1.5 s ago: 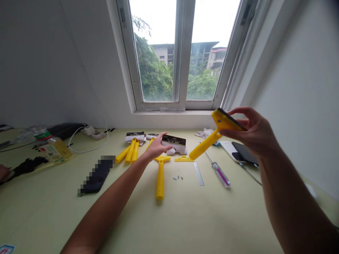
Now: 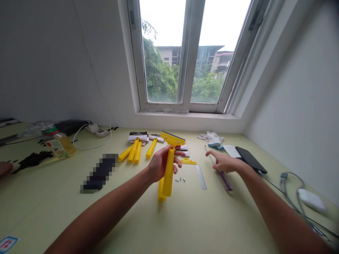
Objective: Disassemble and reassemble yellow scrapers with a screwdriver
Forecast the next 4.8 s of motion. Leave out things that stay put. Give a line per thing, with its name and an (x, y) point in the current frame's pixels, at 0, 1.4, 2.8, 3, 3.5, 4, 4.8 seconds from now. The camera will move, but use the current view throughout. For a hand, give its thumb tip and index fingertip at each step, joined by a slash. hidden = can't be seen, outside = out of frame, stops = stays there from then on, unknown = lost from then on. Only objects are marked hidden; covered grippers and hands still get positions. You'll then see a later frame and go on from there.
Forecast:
yellow scraper: (169, 165) (170, 183) (172, 193) (172, 194) (177, 183) (160, 171) (161, 176)
clear and purple screwdriver: (220, 174) (255, 149) (227, 139) (218, 138) (217, 138) (210, 135) (208, 137)
metal scraper blade: (173, 136) (173, 148) (176, 155) (175, 157) hidden hidden hidden
left hand: (172, 146)/(179, 150) (180, 155)/(181, 163) (182, 162)/(182, 170) (181, 163)/(181, 171) (178, 154)/(179, 161) (167, 143)/(166, 150) (172, 149)/(171, 156)
right hand: (213, 168)/(207, 157) (218, 141)/(224, 157) (203, 141)/(213, 130) (228, 131)/(209, 135) (245, 115)/(237, 127) (226, 127)/(228, 127) (220, 124)/(221, 125)

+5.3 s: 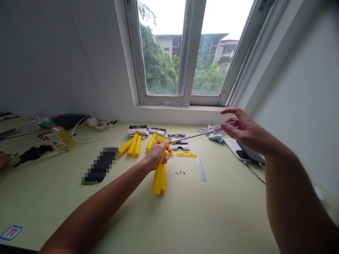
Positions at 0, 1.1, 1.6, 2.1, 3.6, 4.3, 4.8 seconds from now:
yellow scraper: (160, 165) (162, 170) (161, 172) (162, 174) (164, 176) (164, 174) (161, 172)
clear and purple screwdriver: (209, 132) (212, 128) (216, 134) (215, 134) (210, 138) (210, 137) (215, 130)
left hand: (169, 140)/(168, 146) (171, 143)/(172, 151) (175, 147)/(176, 157) (176, 149)/(176, 158) (180, 157)/(181, 162) (180, 155)/(179, 160) (180, 158)/(177, 159)
right hand: (220, 126)/(221, 117) (222, 113)/(228, 108) (227, 128)/(229, 126) (226, 117)/(229, 110) (214, 126)/(221, 120) (214, 124)/(219, 117) (227, 114)/(226, 110)

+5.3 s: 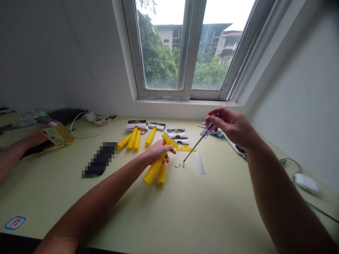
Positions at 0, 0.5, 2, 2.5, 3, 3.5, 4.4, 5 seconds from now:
yellow scraper: (157, 162) (162, 169) (162, 170) (162, 171) (163, 171) (163, 171) (162, 173) (167, 170)
clear and purple screwdriver: (204, 134) (202, 134) (207, 131) (208, 131) (210, 131) (210, 132) (209, 133) (216, 133)
left hand: (174, 147)/(172, 146) (179, 155)/(177, 153) (181, 156)/(178, 154) (183, 159)/(178, 155) (183, 159)/(179, 154) (185, 159)/(180, 155) (183, 166)/(183, 161) (181, 165)/(181, 161)
right hand: (208, 119)/(208, 116) (207, 119)/(207, 117) (214, 114)/(216, 113) (218, 113)/(219, 112) (219, 114)/(220, 112) (219, 116)/(220, 113) (219, 117)/(218, 115) (225, 119)/(225, 116)

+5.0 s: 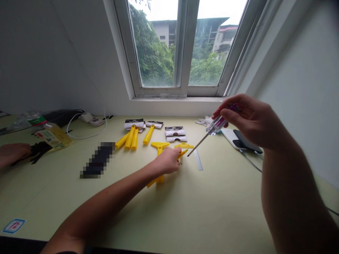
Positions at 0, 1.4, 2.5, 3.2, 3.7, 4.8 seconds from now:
yellow scraper: (165, 168) (161, 162) (159, 161) (161, 168) stops
clear and purple screwdriver: (212, 129) (221, 116) (216, 121) (222, 120) (212, 120) (210, 124)
metal scraper blade: hidden hidden hidden (194, 162) (197, 169) (197, 169)
left hand: (179, 163)/(179, 159) (181, 145)/(181, 147) (175, 141)/(174, 144) (182, 151)/(180, 151) (179, 151)/(177, 150) (185, 162)/(178, 155)
right hand: (220, 114)/(220, 112) (265, 86)/(263, 90) (235, 103)/(234, 103) (237, 119)/(238, 95) (225, 110)/(229, 97) (215, 112)/(221, 108)

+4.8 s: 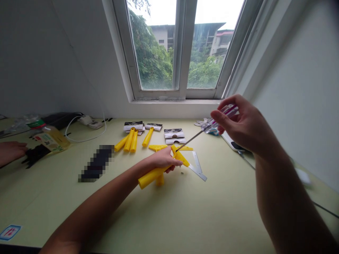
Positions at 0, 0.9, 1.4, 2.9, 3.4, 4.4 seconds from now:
yellow scraper: (159, 170) (163, 158) (162, 159) (160, 161) (155, 158) (157, 158)
clear and purple screwdriver: (209, 126) (199, 125) (196, 125) (196, 126) (196, 128) (200, 132)
left hand: (184, 164)/(178, 157) (175, 162)/(169, 161) (176, 163)/(170, 163) (173, 165)/(168, 162) (167, 165)/(163, 162) (167, 156)/(166, 160)
right hand: (214, 114)/(219, 110) (205, 117)/(208, 102) (202, 117)/(202, 99) (207, 115)/(205, 105) (208, 114)/(206, 106) (212, 112)/(207, 102)

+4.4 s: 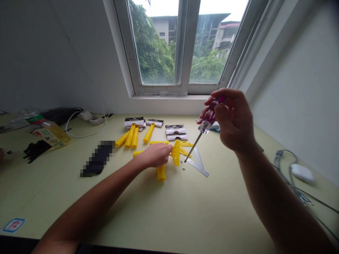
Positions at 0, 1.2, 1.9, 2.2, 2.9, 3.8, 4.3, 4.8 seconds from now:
yellow scraper: (158, 154) (143, 154) (158, 158) (155, 160) (150, 168) (170, 149) (211, 148) (208, 149)
yellow scraper handle: (161, 168) (161, 168) (161, 168) (161, 168) (169, 160) (180, 146) (216, 146) (216, 148)
clear and purple screwdriver: (204, 128) (215, 136) (215, 136) (216, 135) (217, 134) (220, 131) (240, 120) (240, 121)
left hand: (169, 153)/(168, 157) (156, 139)/(151, 139) (159, 138)/(157, 136) (157, 139)/(157, 139) (141, 165)/(166, 154) (169, 152)/(179, 148) (209, 145)/(213, 149) (204, 152)/(220, 146)
right hand: (218, 106)/(213, 96) (198, 122)/(194, 114) (201, 118)/(198, 112) (202, 117)/(199, 112) (204, 116)/(200, 111) (208, 113)/(205, 108) (236, 98)/(234, 90) (235, 99)/(233, 91)

